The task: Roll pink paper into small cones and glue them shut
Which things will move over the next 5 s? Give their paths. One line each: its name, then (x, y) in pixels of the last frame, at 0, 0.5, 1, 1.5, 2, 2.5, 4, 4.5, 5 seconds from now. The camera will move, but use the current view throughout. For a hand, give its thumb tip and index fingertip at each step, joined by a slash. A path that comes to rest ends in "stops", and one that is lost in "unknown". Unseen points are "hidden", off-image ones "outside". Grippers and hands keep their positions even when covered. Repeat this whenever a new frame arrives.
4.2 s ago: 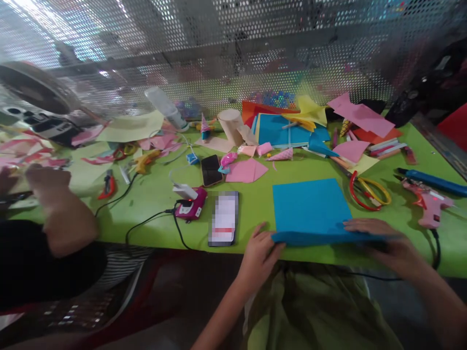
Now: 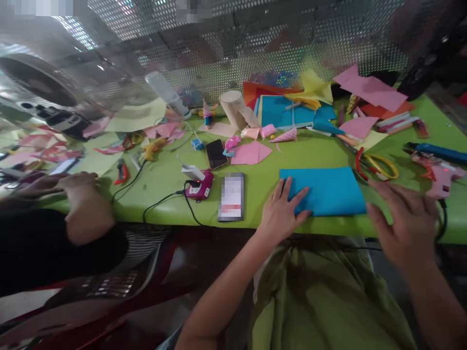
blue paper sheet: (322, 192) (325, 193) (322, 195) (320, 204) stops
left hand: (310, 212)/(308, 188) (307, 211)/(307, 188) (308, 214)/(315, 192) (302, 238)/(297, 211) (309, 235)/(312, 212) (373, 240)/(374, 238) (387, 282)/(360, 219) (386, 265)/(352, 196) unknown
right hand: (363, 207)/(364, 182) (315, 241)/(318, 214) (351, 243)/(354, 218) (351, 242)/(355, 218) (437, 244)/(393, 212) (414, 255)/(356, 265) (393, 250)/(353, 194) (391, 264)/(349, 196) (354, 249)/(332, 193)

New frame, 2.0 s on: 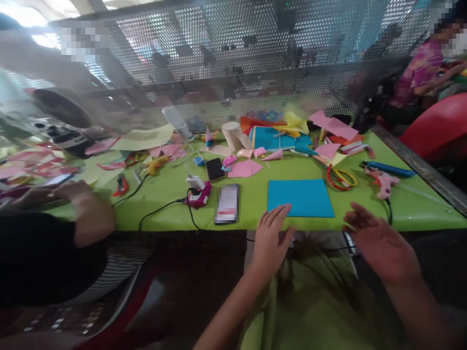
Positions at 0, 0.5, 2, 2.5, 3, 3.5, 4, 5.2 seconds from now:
blue paper sheet: (299, 198) (299, 198) (299, 198) (299, 198) (299, 198) (299, 198) (283, 193) (283, 190)
blue utility knife: (388, 169) (388, 169) (388, 169) (388, 169) (388, 169) (388, 169) (388, 169) (359, 179)
left hand: (292, 226)/(293, 207) (335, 222)/(336, 221) (337, 238)/(322, 203) (332, 223)/(315, 187) unknown
right hand: (377, 223)/(349, 205) (357, 225)/(325, 241) (337, 215)/(317, 188) (337, 223)/(314, 189) (316, 219)/(304, 189) (345, 178)/(342, 175) (345, 180)/(339, 173) (364, 176)/(354, 175)

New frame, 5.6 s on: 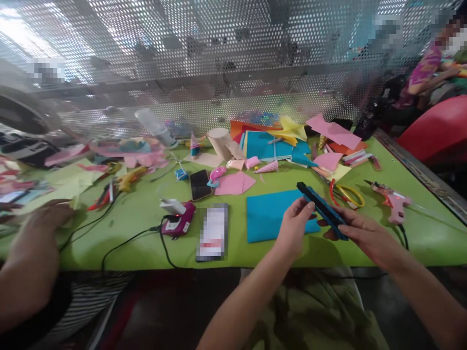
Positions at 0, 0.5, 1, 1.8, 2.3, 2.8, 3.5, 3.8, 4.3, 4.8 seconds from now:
blue utility knife: (323, 210) (334, 216) (380, 236) (364, 256) (364, 257) (362, 259) (351, 262) (341, 261) (342, 266) (327, 265)
left hand: (316, 202)/(316, 203) (332, 222)/(333, 215) (310, 224)/(310, 205) unknown
right hand: (338, 225)/(325, 208) (342, 222)/(341, 223) (382, 247)/(376, 240) (366, 270)/(358, 246) (368, 271)/(356, 248) (368, 272)/(355, 248) (356, 274)/(342, 250) (346, 272)/(333, 249) (347, 277)/(334, 250) (333, 280)/(320, 253)

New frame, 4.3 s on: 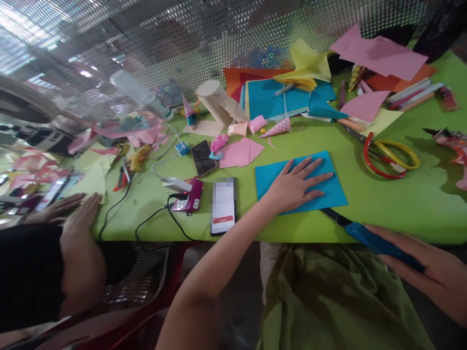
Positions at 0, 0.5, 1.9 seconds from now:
blue utility knife: (374, 241) (354, 239) (319, 242)
right hand: (381, 255)/(364, 225) (362, 256)/(346, 227) (324, 255)/(312, 229)

